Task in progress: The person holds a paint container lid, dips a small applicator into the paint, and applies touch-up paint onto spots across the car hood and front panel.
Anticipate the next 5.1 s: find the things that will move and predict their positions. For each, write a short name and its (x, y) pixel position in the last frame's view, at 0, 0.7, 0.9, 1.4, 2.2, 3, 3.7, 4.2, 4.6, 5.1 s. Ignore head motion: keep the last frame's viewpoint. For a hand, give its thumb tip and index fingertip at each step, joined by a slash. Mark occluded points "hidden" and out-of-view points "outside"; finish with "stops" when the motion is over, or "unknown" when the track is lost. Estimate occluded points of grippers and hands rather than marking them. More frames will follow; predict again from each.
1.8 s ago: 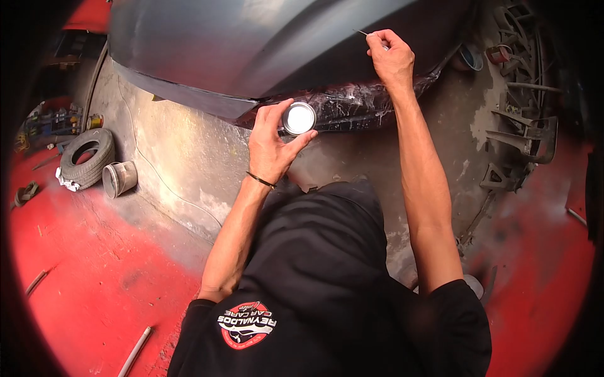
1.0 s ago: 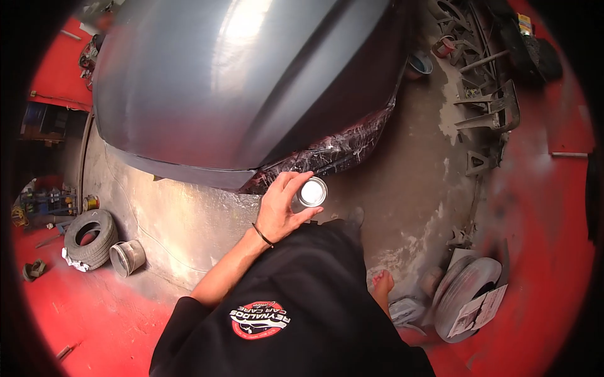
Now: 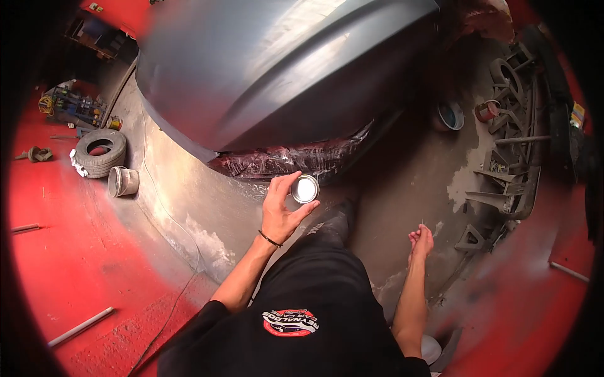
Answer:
small round metal paint can: (304, 188) (387, 127) (402, 121) (424, 123) (388, 94) (439, 58) (470, 62) (463, 49) (465, 58) (468, 53)
thin touch-up applicator stick: (422, 223) (419, 154) (429, 128) (434, 81) (411, 68) (441, 38) (438, 33) (450, 3) (449, 6) (444, 14)
left hand: (315, 204)/(299, 172) (399, 140)/(379, 110) (416, 131)/(394, 108) (436, 127)/(412, 113) (402, 99)/(375, 81) (449, 67)/(427, 46) (478, 68)/(457, 53) (471, 53)/(451, 38) (472, 64)/(452, 47) (476, 63)/(456, 41)
right hand: (423, 225)/(420, 225) (423, 156)/(419, 159) (435, 129)/(431, 133) (440, 83)/(437, 86) (419, 72)/(415, 73) (448, 41)/(445, 42) (445, 33)/(443, 36) (455, 6)/(453, 7) (455, 9)/(454, 9) (450, 18)/(448, 18)

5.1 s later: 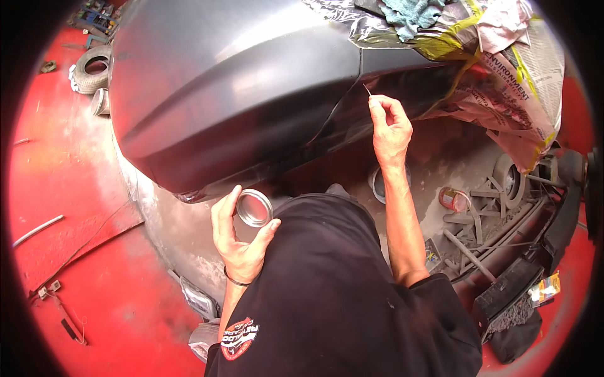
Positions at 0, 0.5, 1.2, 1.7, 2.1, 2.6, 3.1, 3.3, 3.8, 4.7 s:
small round metal paint can: (254, 208) (259, 212) (262, 283) (264, 330) (282, 333) (346, 293) (372, 280) (367, 286) (298, 289) (258, 224)
thin touch-up applicator stick: (367, 90) (338, 112) (285, 134) (336, 173) (363, 195) (384, 213) (400, 213) (400, 214) (363, 194) (353, 32)
left hand: (274, 221)/(237, 187) (279, 224)/(240, 191) (282, 286)/(244, 270) (281, 323)/(257, 315) (295, 328)/(267, 330) (366, 289)/(328, 288) (388, 274)/(358, 277) (384, 279)/(351, 285) (318, 281)/(278, 287) (279, 220)/(235, 222)
right hand: (373, 102)/(373, 99) (344, 123)/(343, 120) (294, 138)/(296, 137) (139, 315)/(139, 306) (172, 304)/(174, 298) (389, 214)/(387, 215) (406, 214)/(404, 216) (404, 215)/(401, 217) (369, 195)/(369, 196) (362, 36)/(358, 32)

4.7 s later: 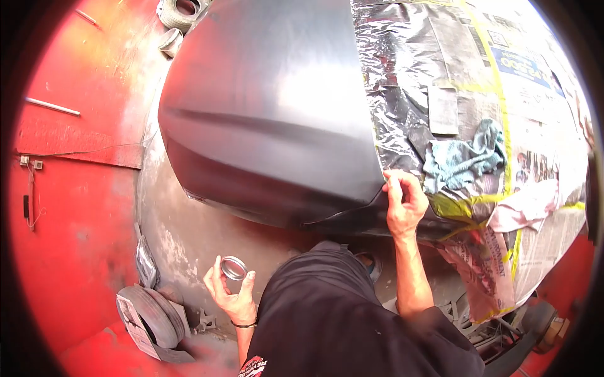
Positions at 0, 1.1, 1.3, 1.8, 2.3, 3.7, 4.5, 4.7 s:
small round metal paint can: (233, 269) (236, 248) (231, 252) (184, 264) (161, 263) (209, 225) (208, 278) (204, 267)
thin touch-up applicator stick: (387, 171) (380, 173) (380, 171) (387, 168) (345, 157) (383, 109) (325, 71) (343, 70)
left hand: (249, 273)/(218, 258) (252, 250)/(222, 236) (248, 254)/(215, 241) (196, 268)/(171, 253) (172, 267)/(150, 254) (225, 225)/(196, 216) (219, 277)/(194, 269) (218, 266)/(190, 259)
right hand: (391, 178)/(390, 173) (384, 182)/(384, 180) (385, 179)/(384, 179) (395, 171)/(392, 168) (345, 167)/(344, 165) (392, 113)/(386, 105) (332, 70)/(326, 66) (351, 73)/(346, 72)

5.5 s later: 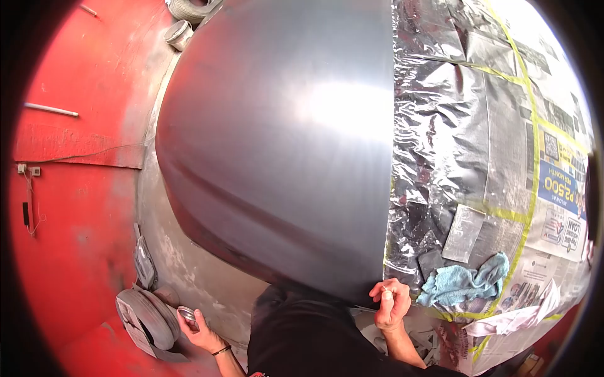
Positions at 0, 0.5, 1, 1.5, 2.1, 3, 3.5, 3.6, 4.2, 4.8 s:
small round metal paint can: (189, 317) (196, 315) (186, 331) (165, 336) (122, 280) (104, 212) (103, 205) (103, 204) (105, 199) (106, 199)
thin touch-up applicator stick: (387, 289) (384, 286) (281, 317) (170, 313) (134, 239) (145, 209) (128, 201) (127, 202) (138, 198) (144, 197)
left hand: (195, 313)/(180, 310) (201, 310)/(186, 309) (193, 330)/(178, 327) (171, 336)/(158, 332) (128, 282)/(118, 275) (109, 217)/(101, 203) (107, 211)/(101, 196) (107, 210)/(101, 195) (108, 206)/(102, 190) (110, 207)/(104, 191)
right hand: (386, 290)/(384, 290) (385, 288)/(383, 285) (282, 319)/(279, 314) (172, 317)/(175, 317) (134, 244)/(137, 245) (145, 214)/(147, 215) (128, 206)/(130, 206) (127, 207)/(129, 208) (137, 206)/(140, 205) (143, 204)/(146, 204)

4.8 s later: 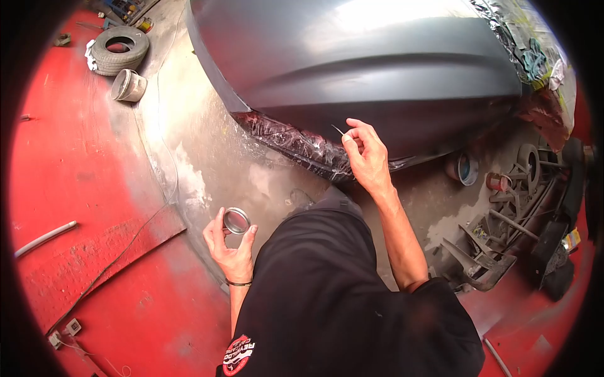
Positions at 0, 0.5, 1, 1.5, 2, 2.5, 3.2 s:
small round metal paint can: (236, 221) (189, 232) (161, 145) (145, 82) (153, 83) (148, 112) (166, 94)
thin touch-up applicator stick: (339, 130) (241, 184) (176, 126) (152, 67) hidden hidden (199, 88)
left hand: (251, 228)/(223, 209) (202, 235)/(177, 224) (171, 157)/(154, 132) (147, 92)/(144, 67) (149, 95)/(156, 69) (140, 124)/(151, 104) (163, 109)/(173, 81)
right hand: (347, 138)/(347, 137) (247, 186)/(249, 181) (179, 124)/(178, 131) (154, 68)/(150, 72) (166, 72)/(164, 71) (163, 104)/(159, 104) (195, 92)/(198, 91)

